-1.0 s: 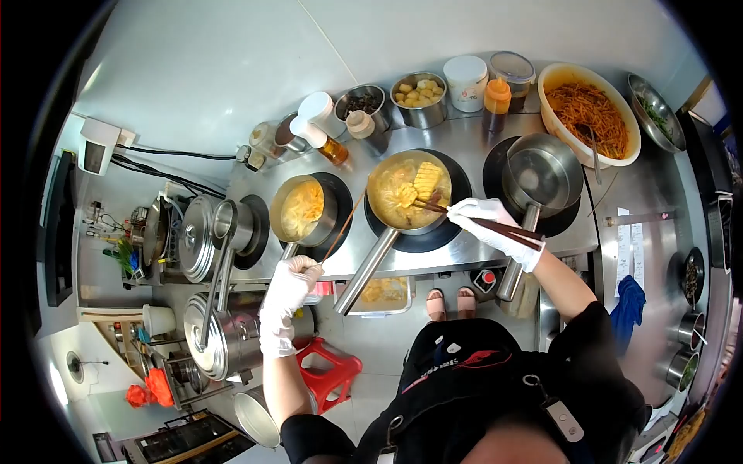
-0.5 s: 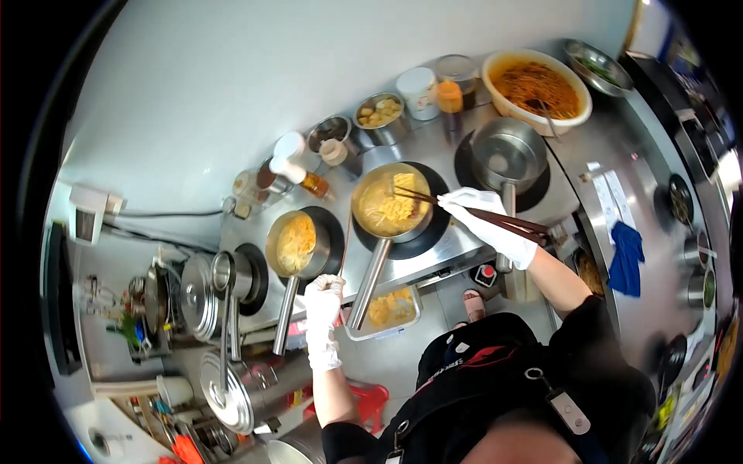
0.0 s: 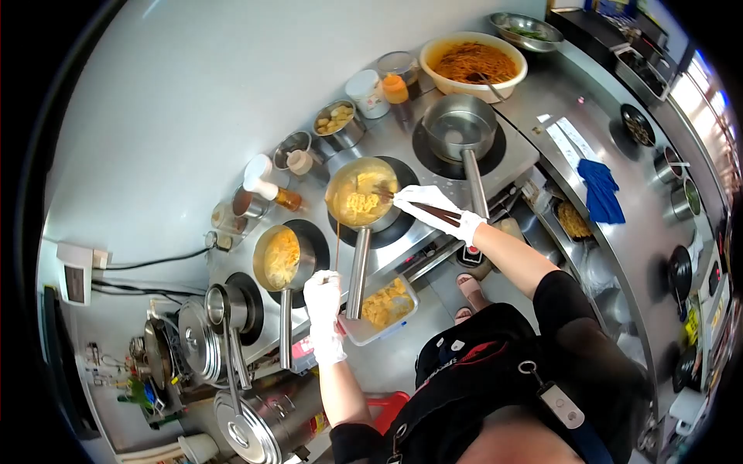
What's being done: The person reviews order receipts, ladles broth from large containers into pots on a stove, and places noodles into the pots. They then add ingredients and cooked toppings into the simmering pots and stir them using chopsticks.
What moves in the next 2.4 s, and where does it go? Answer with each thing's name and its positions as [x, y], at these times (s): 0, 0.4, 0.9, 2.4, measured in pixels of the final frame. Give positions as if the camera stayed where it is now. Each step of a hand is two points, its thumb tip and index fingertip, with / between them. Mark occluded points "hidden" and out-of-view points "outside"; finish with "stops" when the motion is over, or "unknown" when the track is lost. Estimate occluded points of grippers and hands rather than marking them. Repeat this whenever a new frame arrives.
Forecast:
long dark wooden chopsticks: [423, 208] [443, 257] [598, 213] [500, 129]
yellow instant noodle block: [369, 186] [385, 185] [410, 168] [383, 139]
left hand: [333, 273]/[338, 276] [340, 259]/[345, 259] [490, 181]/[487, 178] [434, 260]/[417, 250]
right hand: [403, 208]/[399, 204] [426, 258]/[421, 247] [615, 218]/[599, 208] [522, 120]/[514, 117]

